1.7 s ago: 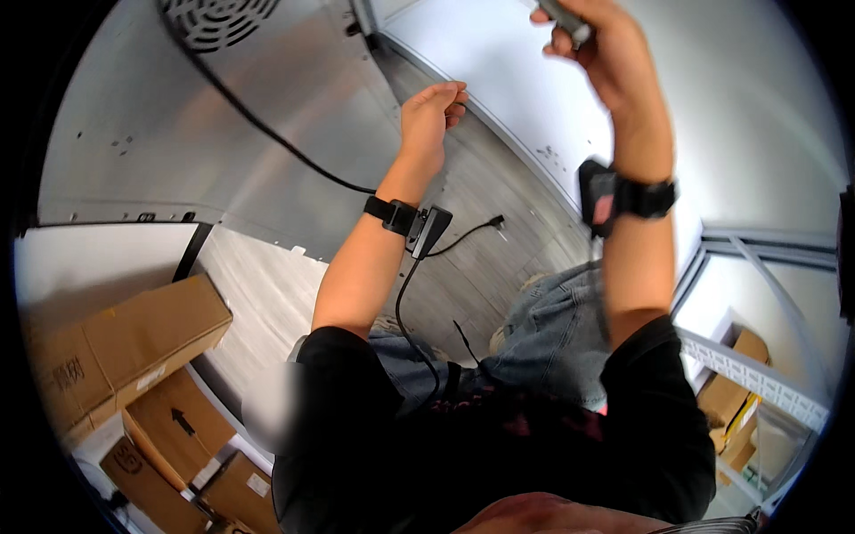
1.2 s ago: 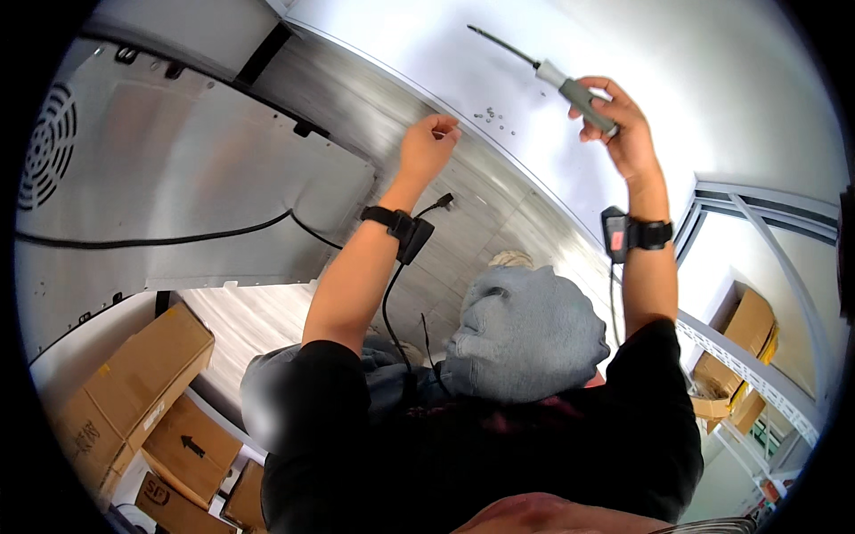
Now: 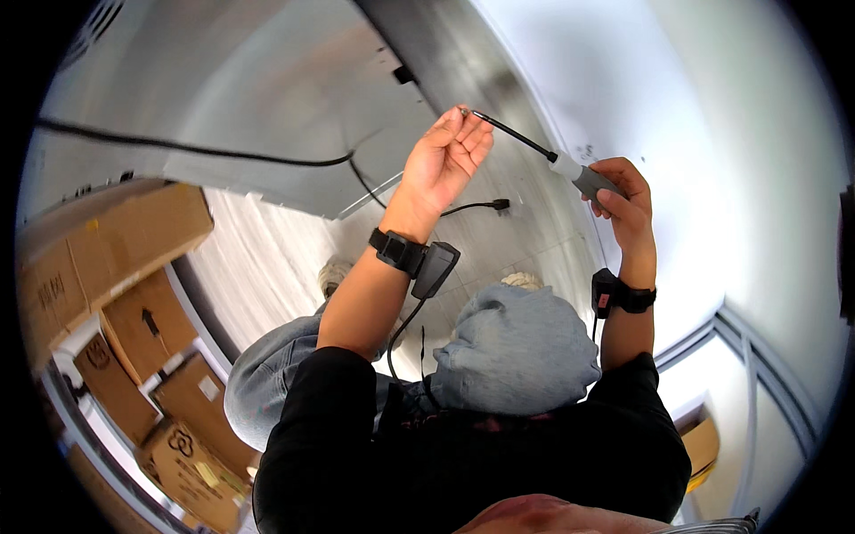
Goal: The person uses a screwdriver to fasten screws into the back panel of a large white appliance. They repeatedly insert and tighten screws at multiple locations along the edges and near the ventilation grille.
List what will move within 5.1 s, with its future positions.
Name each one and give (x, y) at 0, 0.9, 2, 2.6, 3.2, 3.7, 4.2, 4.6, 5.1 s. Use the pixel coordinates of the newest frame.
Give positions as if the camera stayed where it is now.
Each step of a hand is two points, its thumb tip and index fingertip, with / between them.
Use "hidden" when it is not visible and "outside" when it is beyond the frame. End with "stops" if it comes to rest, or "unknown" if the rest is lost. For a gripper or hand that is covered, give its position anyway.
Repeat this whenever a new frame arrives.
gray-handled screwdriver: (564, 164) (489, 145) (226, 237) (230, 223) (223, 222) (229, 215) (229, 215) (230, 214) (222, 217)
small metal screw: (468, 111) (341, 158) (203, 173) (200, 145) (195, 139) (198, 139) (197, 140) (195, 141) (166, 168)
left hand: (452, 111)/(463, 111) (321, 162)/(337, 155) (200, 175)/(207, 169) (196, 148)/(205, 141) (193, 147)/(202, 138) (195, 146)/(208, 141) (197, 151)/(210, 139) (193, 153)/(211, 138) (194, 164)/(212, 151)
right hand: (602, 193)/(594, 170) (550, 164)/(531, 126) (262, 281)/(252, 249) (254, 274)/(257, 246) (245, 272)/(248, 247) (235, 270)/(243, 245) (237, 265)/(251, 244) (241, 263)/(256, 243) (240, 256)/(242, 263)

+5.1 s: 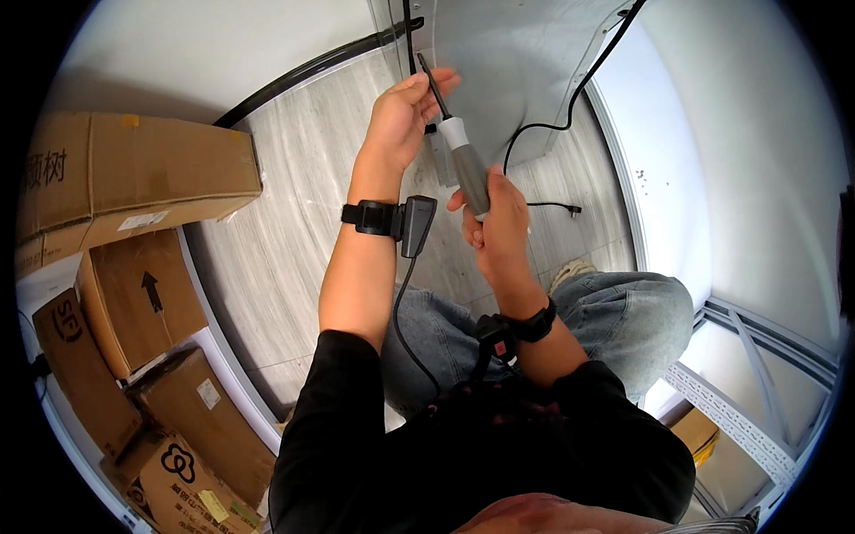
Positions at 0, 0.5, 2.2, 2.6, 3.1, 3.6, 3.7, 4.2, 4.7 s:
gray-handled screwdriver: (453, 132) (454, 129) (455, 120) (454, 122) (464, 129) (600, 105) (645, 118) (682, 178) (673, 207)
left hand: (421, 73)/(445, 72) (434, 75)/(450, 78) (436, 79)/(447, 82) (429, 82)/(444, 81) (428, 83)/(443, 80) (514, 83)/(532, 75) (557, 105)/(572, 100) (618, 178)/(619, 172) (626, 178)/(628, 173)
right hand: (494, 168)/(469, 181) (488, 164)/(461, 181) (489, 149)/(464, 166) (482, 154)/(464, 161) (506, 163)/(465, 178) (648, 143)/(640, 137) (690, 151)/(675, 140) (688, 199)/(682, 195) (676, 225)/(672, 220)

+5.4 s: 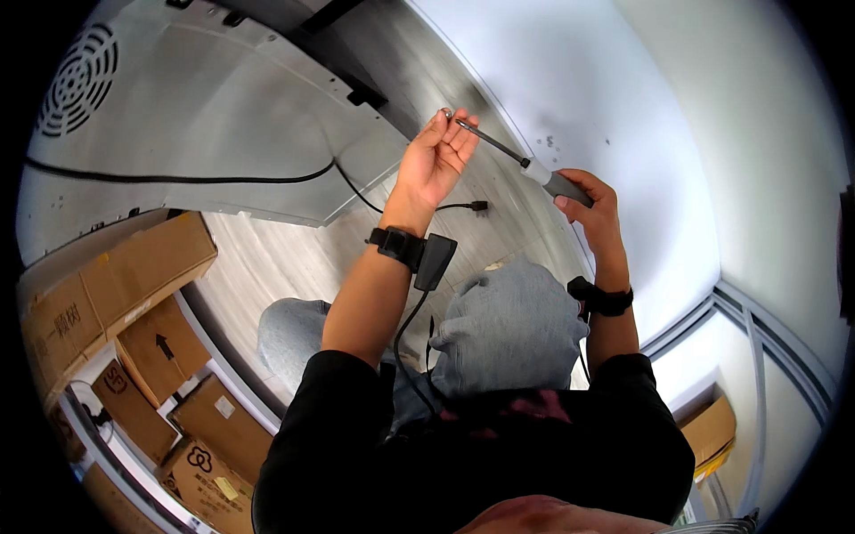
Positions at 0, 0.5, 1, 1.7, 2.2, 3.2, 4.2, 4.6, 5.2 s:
gray-handled screwdriver: (534, 170) (482, 148) (434, 114) (396, 133) (384, 139) (378, 135) (377, 131) (381, 128) (384, 123)
small metal screw: (448, 112) (388, 121) (358, 114) (343, 108) (333, 93) (344, 63) stops
left hand: (440, 114)/(449, 117) (379, 124)/(387, 121) (347, 116)/(359, 113) (341, 108)/(349, 107) (326, 90)/(336, 90) (344, 71)/(347, 68) (341, 69)/(347, 66) (341, 71)/(348, 64) (347, 77)/(349, 70)
right hand: (559, 201)/(559, 178) (509, 171)/(507, 143) (475, 133)/(473, 102) (426, 159)/(433, 131) (403, 169)/(415, 149) (385, 173)/(401, 155) (386, 170)/(402, 150) (395, 170)/(416, 155) (399, 170)/(431, 153)

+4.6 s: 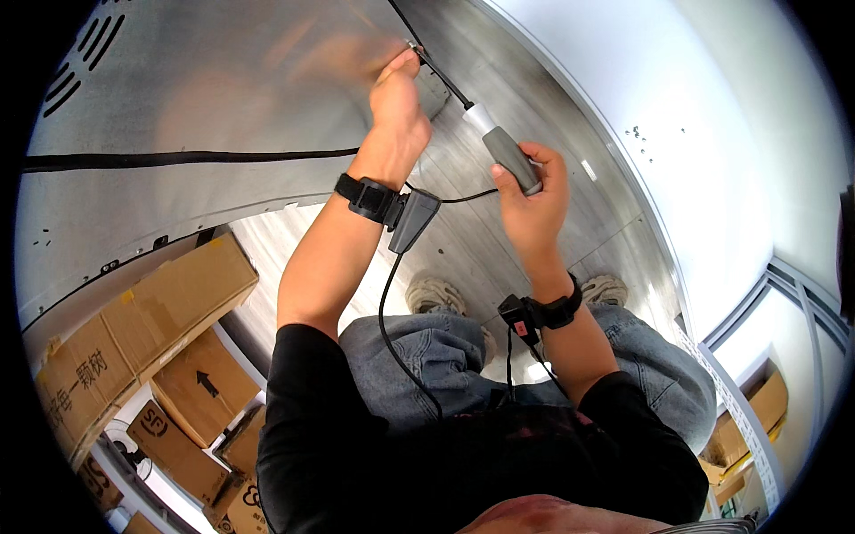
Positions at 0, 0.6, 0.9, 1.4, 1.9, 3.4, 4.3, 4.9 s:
left hand: (411, 55)/(418, 47) (421, 60)/(420, 54) (421, 60)/(420, 54) (424, 59)/(423, 55) (419, 68)/(429, 68) (440, 67)/(459, 74) stops
right hand: (499, 167)/(522, 149) (515, 166)/(545, 145) (505, 167)/(527, 149) (501, 158)/(522, 146) (512, 147)/(512, 150) (504, 145)/(497, 150) (506, 141)/(502, 142) (499, 143)/(488, 152)

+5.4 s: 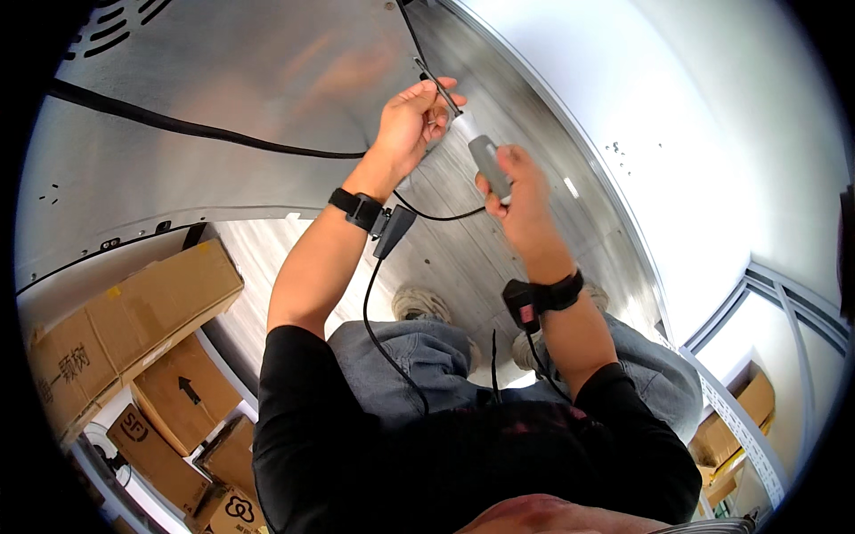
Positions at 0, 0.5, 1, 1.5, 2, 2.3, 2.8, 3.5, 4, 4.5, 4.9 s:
gray-handled screwdriver: (466, 125) (466, 125) (464, 127) (464, 128) (468, 126) (465, 126) (466, 128) (563, 133) (555, 136) (480, 164) (363, 205)
small metal screw: hidden hidden hidden hidden hidden hidden hidden hidden hidden (417, 192) (265, 221)
left hand: (433, 83)/(451, 88) (433, 81)/(450, 88) (436, 83)/(453, 93) (436, 85)/(455, 97) (435, 87)/(453, 99) (437, 89)/(454, 98) (431, 94)/(449, 102) (494, 238)/(493, 225) (488, 235)/(485, 229) (406, 192)/(404, 188) (252, 237)/(253, 219)
right hand: (497, 147)/(492, 157) (486, 149)/(489, 154) (480, 149)/(479, 156) (484, 142)/(476, 149) (482, 142)/(480, 148) (490, 137)/(468, 155) (482, 137)/(474, 147) (576, 145)/(571, 151) (567, 150)/(563, 155) (506, 174)/(503, 170) (393, 206)/(394, 196)

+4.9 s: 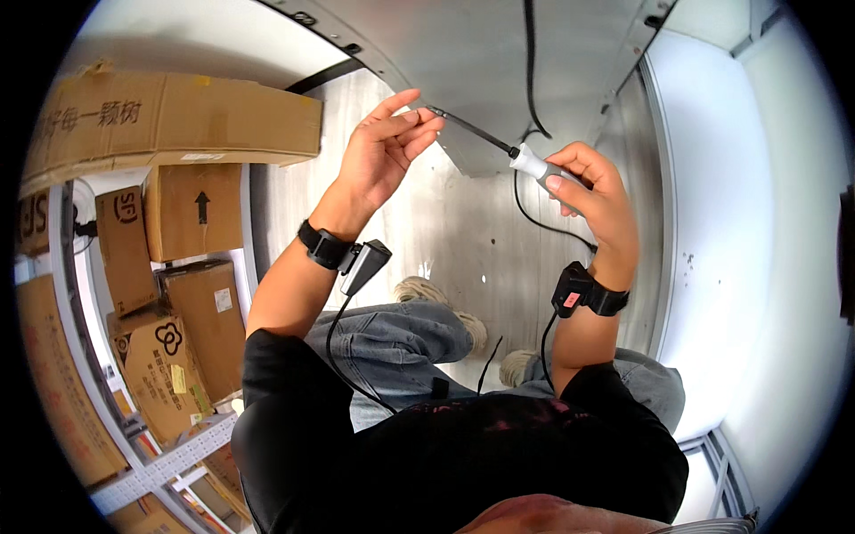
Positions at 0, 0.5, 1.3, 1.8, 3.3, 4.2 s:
gray-handled screwdriver: (526, 160) (458, 140) (463, 162) (463, 169) (434, 153) (429, 156)
small metal screw: (430, 112) (366, 84) (394, 83) (407, 89) (410, 63) (404, 67)
left hand: (410, 116)/(420, 104) (351, 93)/(351, 80) (386, 88)/(387, 76) (398, 91)/(403, 81) (405, 68)/(420, 68) (414, 73)/(438, 76)
right hand: (550, 179)/(552, 172) (477, 160)/(487, 153) (472, 187)/(485, 179) (469, 197)/(485, 187) (434, 198)/(454, 170) (411, 208)/(450, 190)

